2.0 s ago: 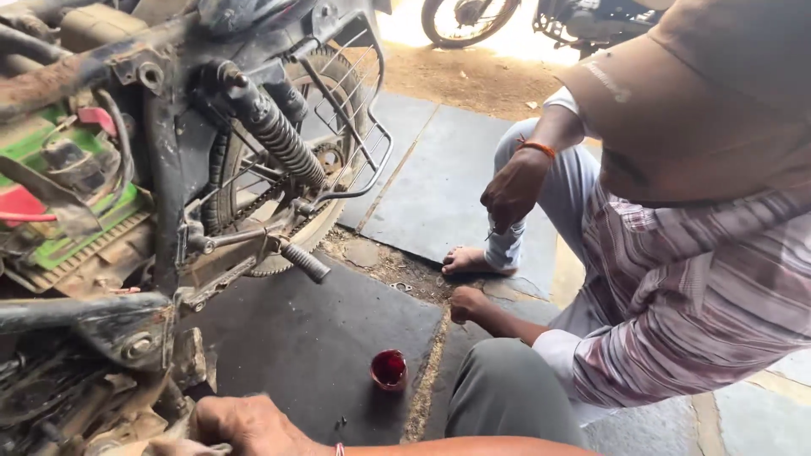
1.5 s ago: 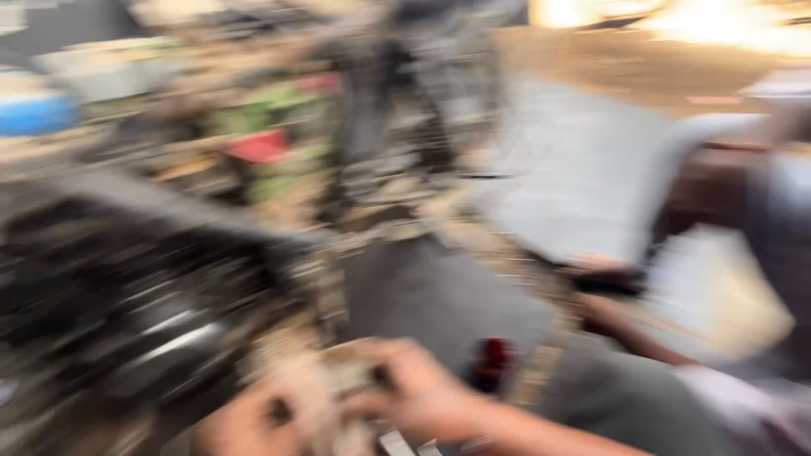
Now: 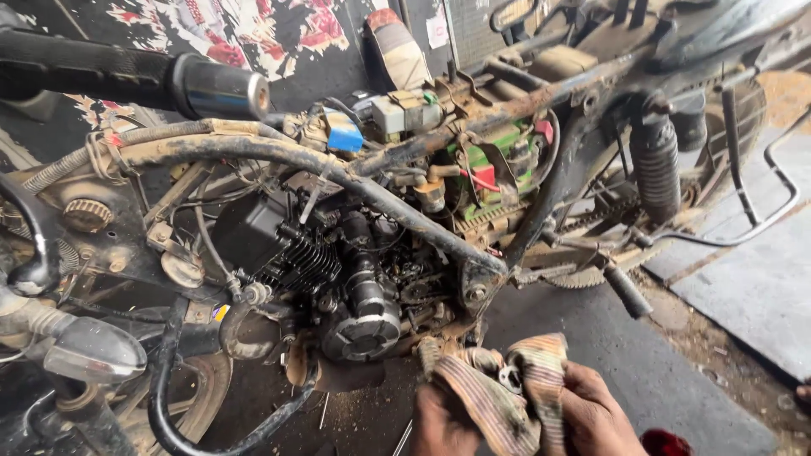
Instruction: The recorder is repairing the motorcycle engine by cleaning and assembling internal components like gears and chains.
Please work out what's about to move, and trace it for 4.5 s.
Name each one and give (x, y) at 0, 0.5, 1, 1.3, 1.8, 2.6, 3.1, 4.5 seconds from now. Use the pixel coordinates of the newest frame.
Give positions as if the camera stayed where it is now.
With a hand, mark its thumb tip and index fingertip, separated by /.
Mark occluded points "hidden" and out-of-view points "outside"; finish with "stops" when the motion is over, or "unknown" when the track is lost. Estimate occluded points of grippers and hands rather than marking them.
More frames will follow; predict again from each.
striped cloth rag: (507, 393) (508, 380) (518, 379) (506, 401) (524, 426) (455, 403) (466, 407) (456, 433)
small metal sprocket lock plate: (509, 376) (518, 369) (526, 362) hidden hidden (476, 385) (490, 390) (489, 399)
right hand: (549, 378)/(536, 367) (528, 375)/(514, 355) (546, 360)/(528, 341) (530, 406)/(510, 373) (526, 388)/(514, 387) (493, 403)/(482, 382) (494, 407)/(481, 393) (480, 412)/(492, 407)

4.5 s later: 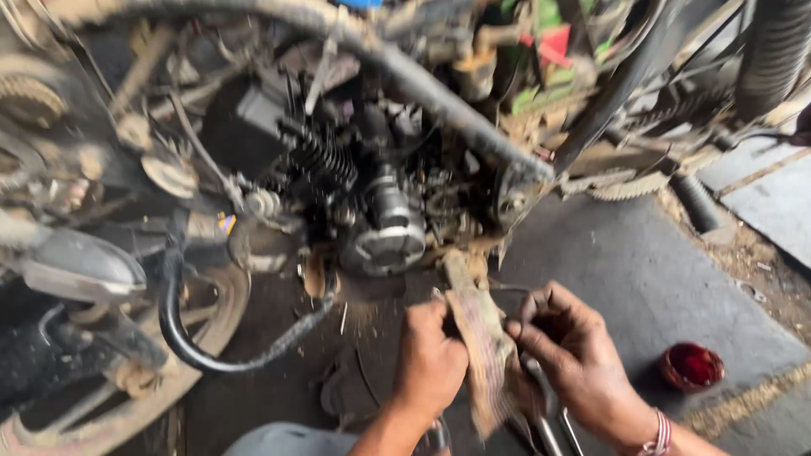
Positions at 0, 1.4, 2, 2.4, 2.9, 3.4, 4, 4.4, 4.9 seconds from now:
striped cloth rag: (482, 348) (391, 283) (399, 281) (398, 280) (405, 279) (405, 279) (438, 264) (489, 282) (469, 293)
small metal sprocket lock plate: (522, 317) hidden hidden hidden hidden hidden (453, 195) hidden hidden
left hand: (465, 326)/(472, 310) (371, 252)/(374, 247) (383, 256)/(386, 250) (387, 256)/(389, 249) (391, 257)/(393, 251) (391, 257)/(397, 251) (432, 264)/(438, 248) (475, 213)/(480, 201) (467, 198)/(474, 202)
right hand: (510, 329)/(524, 325) (450, 208)/(460, 200) (443, 211)/(453, 202) (443, 212)/(453, 199) (440, 213)/(450, 192) (442, 219)/(448, 191) (445, 263)/(443, 254) (508, 248)/(506, 246) (470, 215)/(481, 210)

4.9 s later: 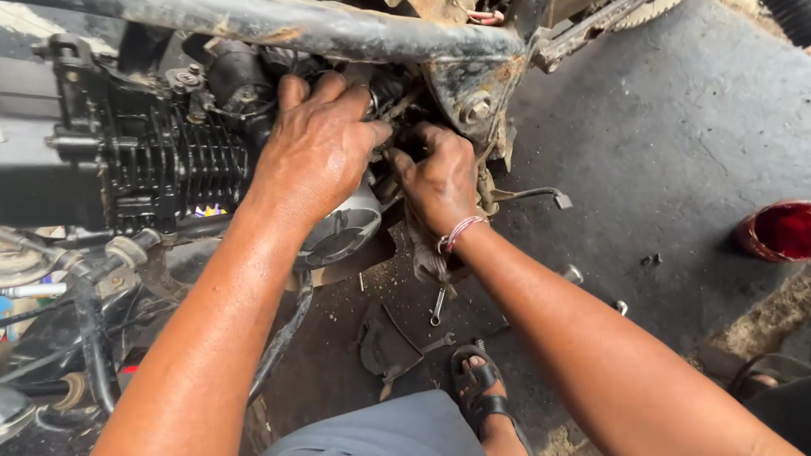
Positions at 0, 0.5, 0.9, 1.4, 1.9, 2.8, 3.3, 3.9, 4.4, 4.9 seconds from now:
striped cloth rag: (428, 253) (427, 260) (422, 247) (421, 250) (414, 253) (424, 248) (421, 235) (420, 235) (423, 239) (426, 239)
left hand: (364, 144)/(380, 140) (365, 149)/(358, 156) (361, 132)/(351, 115) (353, 132)/(344, 100) (341, 119)/(356, 95) (352, 151)/(353, 121) (359, 151)/(332, 112) (366, 147)/(338, 104) (368, 142)/(344, 106) (369, 140)/(344, 107)
right hand: (394, 153)/(410, 138) (400, 157)/(399, 132) (384, 141)/(410, 133) (387, 139)/(402, 125) (393, 142)/(399, 117) (400, 134)/(408, 121) (399, 131)/(404, 125) (400, 128)/(407, 126) (401, 135)/(410, 126) (404, 126)/(410, 125)

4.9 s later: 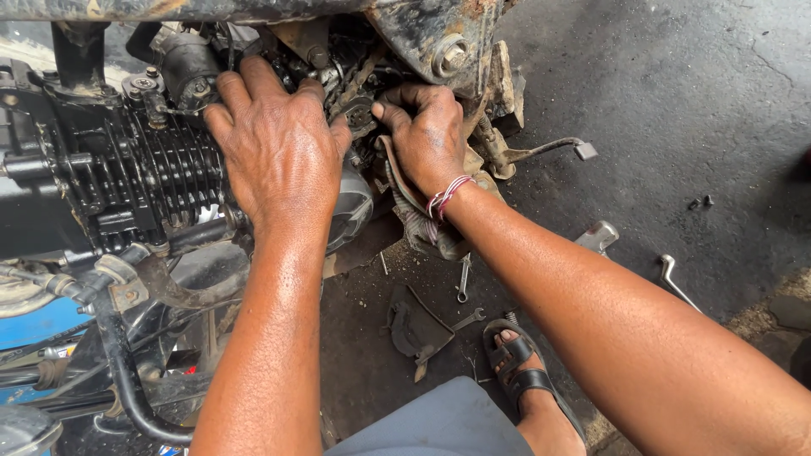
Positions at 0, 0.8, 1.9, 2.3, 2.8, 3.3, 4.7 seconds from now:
striped cloth rag: (421, 220) (428, 218) (429, 220) (427, 218) (422, 195) (390, 234) (339, 285)
left hand: (341, 125)/(306, 94) (339, 127)/(307, 99) (338, 129)/(313, 105) (337, 128)/(312, 110) (337, 126)/(301, 80) (370, 244)/(357, 201) (278, 244)/(298, 229)
right hand: (375, 103)/(384, 99) (372, 103)/(385, 99) (374, 108)/(384, 92) (373, 108)/(384, 93) (403, 130)/(421, 111) (400, 164)/(419, 163) (579, 108)/(576, 98)

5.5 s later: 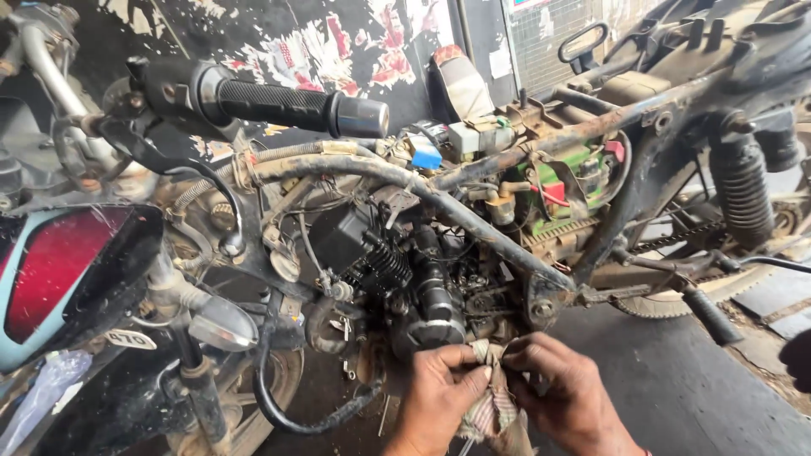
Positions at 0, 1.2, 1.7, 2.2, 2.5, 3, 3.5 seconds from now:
striped cloth rag: (492, 399) (459, 394) (453, 393) (443, 386) stops
small dark bolt: hidden hidden (465, 365) (481, 330) (474, 323) hidden hidden
left hand: (490, 372)/(499, 353) (456, 373)/(451, 367) (453, 367)/(454, 356) (421, 351)/(414, 347) (426, 355)/(416, 351) stops
right hand: (515, 382)/(512, 364) (468, 376)/(460, 379) (475, 369)/(465, 364) (481, 335)/(484, 332) (476, 327)/(480, 324) (473, 324)/(477, 318) (477, 320)/(480, 319)

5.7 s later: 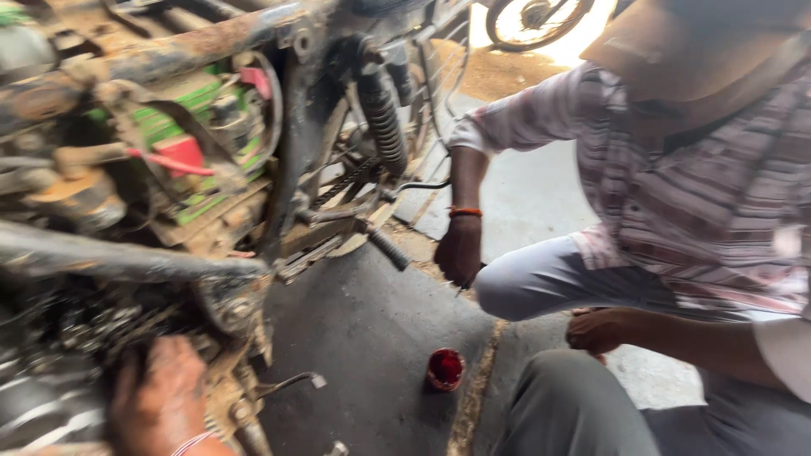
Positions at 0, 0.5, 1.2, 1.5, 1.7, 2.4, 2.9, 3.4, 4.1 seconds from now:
left hand: (89, 423)/(84, 405) (134, 414)/(114, 414) (139, 414)/(123, 414) (143, 412)/(126, 414) (141, 412)/(124, 414) (142, 407)/(126, 412) stops
right hand: (499, 350)/(517, 346) (210, 312)/(229, 300) (214, 299)/(221, 322) (218, 299)/(227, 313) (215, 299)/(218, 306) (206, 311)/(214, 310) (211, 310)/(226, 306) (223, 300)/(211, 315) (204, 313)/(216, 307)

